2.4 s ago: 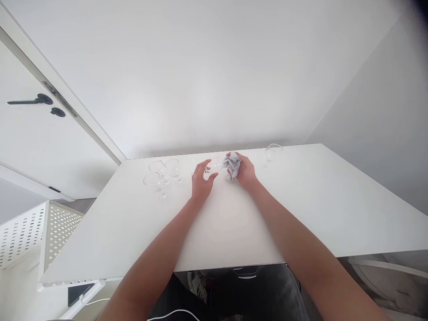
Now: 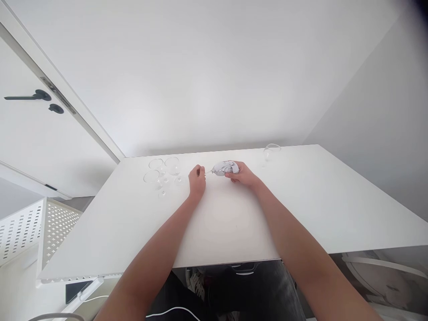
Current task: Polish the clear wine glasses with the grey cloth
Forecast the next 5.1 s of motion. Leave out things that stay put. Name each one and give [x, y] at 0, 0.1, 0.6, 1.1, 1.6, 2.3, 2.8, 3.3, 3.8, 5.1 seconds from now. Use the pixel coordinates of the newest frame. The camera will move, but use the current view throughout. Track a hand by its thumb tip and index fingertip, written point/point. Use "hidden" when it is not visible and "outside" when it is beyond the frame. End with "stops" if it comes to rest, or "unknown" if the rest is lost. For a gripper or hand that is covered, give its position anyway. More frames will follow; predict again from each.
grey cloth: [225, 168] [225, 169] [225, 169] [227, 169] [226, 172] [233, 161] [236, 159] [237, 156] [227, 159] [228, 168]
clear wine glass: [218, 169] [218, 170] [217, 171] [219, 170] [218, 172] [223, 163] [227, 161] [220, 158] [221, 160] [227, 167]
left hand: [203, 167]/[200, 176] [202, 168]/[199, 176] [201, 168]/[199, 176] [204, 166]/[202, 175] [201, 167]/[201, 175] [211, 168]/[207, 174] [223, 177]/[224, 182] [217, 171]/[218, 177] [217, 169]/[219, 175] [222, 173]/[220, 180]
right hand: [225, 175]/[224, 171] [225, 176]/[224, 173] [224, 177]/[220, 171] [228, 177]/[225, 174] [225, 179]/[225, 178] [229, 165]/[231, 162] [235, 158]/[236, 157] [241, 153]/[237, 153] [237, 153]/[228, 151] [234, 158]/[227, 160]

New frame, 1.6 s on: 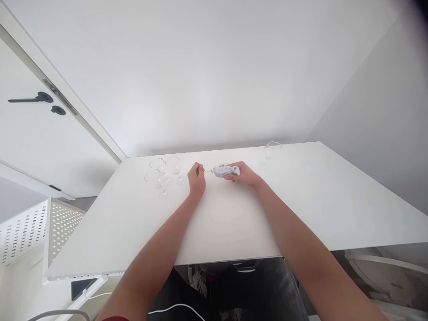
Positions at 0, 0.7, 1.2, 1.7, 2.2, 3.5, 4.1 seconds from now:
grey cloth: [227, 170] [234, 159] [237, 157] [237, 155] [227, 158] [228, 167] [228, 160]
clear wine glass: [219, 170] [224, 162] [227, 160] [220, 156] [222, 158] [227, 166] [224, 157]
left hand: [201, 166]/[201, 174] [211, 167]/[208, 173] [224, 176]/[224, 180] [217, 169]/[219, 176] [217, 168]/[220, 173] [222, 172]/[220, 179] [218, 169]/[217, 176]
right hand: [225, 177]/[225, 176] [229, 163]/[232, 161] [235, 156]/[236, 155] [242, 151]/[238, 151] [237, 151]/[228, 150] [234, 156]/[227, 159] [235, 153]/[229, 150]

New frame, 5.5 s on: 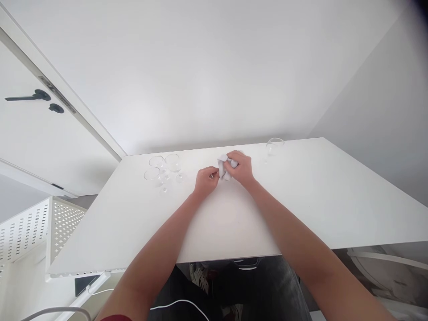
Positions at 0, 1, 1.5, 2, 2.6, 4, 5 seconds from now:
grey cloth: [225, 167] [226, 157] [226, 158] [219, 169] [219, 169] [226, 163] [233, 158]
clear wine glass: [225, 165] [222, 154] [224, 151] [211, 162] [208, 163] [212, 163] [212, 163]
left hand: [220, 173]/[221, 177] [217, 164]/[220, 172] [219, 167]/[217, 168] [210, 159]/[215, 160] [210, 160]/[215, 160] [217, 166]/[209, 156] [220, 168]/[208, 155]
right hand: [225, 161]/[226, 163] [219, 163]/[218, 166] [222, 160]/[222, 163] [218, 176]/[216, 172] [217, 169]/[217, 171] [224, 157]/[221, 157] [237, 151]/[234, 151]

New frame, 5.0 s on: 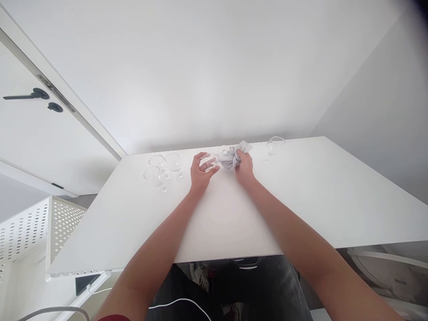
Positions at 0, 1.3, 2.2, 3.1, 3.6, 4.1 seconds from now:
grey cloth: [233, 157] [234, 162] [224, 174] [241, 181] [249, 184] [284, 176]
clear wine glass: [212, 162] [212, 161] [209, 159] [250, 157] [271, 156] [297, 149]
right hand: [237, 150]/[234, 150] [231, 154]/[234, 158] [224, 178]/[224, 180] unknown

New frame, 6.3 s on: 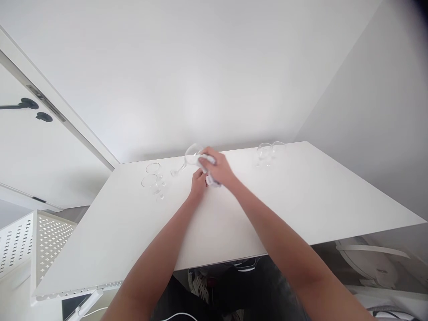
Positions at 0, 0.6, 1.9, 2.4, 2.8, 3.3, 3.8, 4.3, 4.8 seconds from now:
grey cloth: [209, 171] [234, 178] [231, 166] [230, 171] [231, 173] [232, 165] [226, 172] [230, 166] [230, 165]
clear wine glass: [190, 159] [218, 171] [220, 168] [222, 173] [222, 176] [223, 166] [218, 173] [222, 168] [222, 167]
left hand: [209, 167]/[208, 175] [213, 169]/[223, 172] [217, 174]/[218, 168] [219, 175]/[219, 171] [220, 176]/[218, 173] [216, 172]/[213, 168] [203, 167]/[201, 175] [211, 168]/[205, 176] [212, 168]/[207, 172]
right hand: [200, 161]/[202, 162] [228, 161]/[226, 164] [234, 166]/[227, 161] [235, 172]/[232, 168] [231, 181]/[225, 174] [229, 167]/[227, 165] [225, 177]/[222, 171] [228, 171]/[225, 165] [227, 169]/[225, 164]

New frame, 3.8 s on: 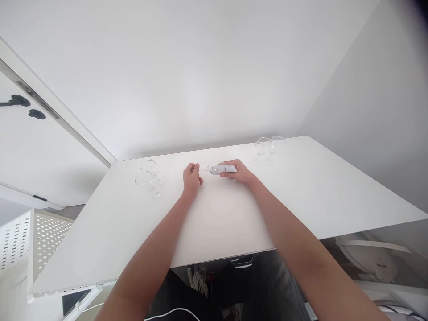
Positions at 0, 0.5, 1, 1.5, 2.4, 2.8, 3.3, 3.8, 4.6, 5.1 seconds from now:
grey cloth: [223, 169] [227, 162] [226, 161] [230, 160] [221, 160] [215, 166] [219, 170] [225, 167] [221, 163] [222, 164]
clear wine glass: [215, 169] [219, 164] [218, 163] [221, 162] [212, 154] [210, 154] [203, 150] [221, 162] stops
left hand: [200, 163]/[197, 172] [207, 165]/[201, 172] [208, 165]/[203, 168] [208, 165]/[204, 173] [206, 165]/[209, 171] [205, 163]/[207, 170] [200, 162]/[204, 166] [213, 168]/[214, 176] [213, 175]/[213, 176] [211, 176]/[210, 179]
right hand: [222, 174]/[219, 168] [224, 167]/[221, 161] [224, 165]/[222, 160] [224, 165]/[227, 159] [228, 151]/[222, 157] [219, 161]/[226, 165] [221, 157]/[221, 165] [232, 152]/[228, 159] [223, 165]/[222, 155] [224, 167]/[226, 161]

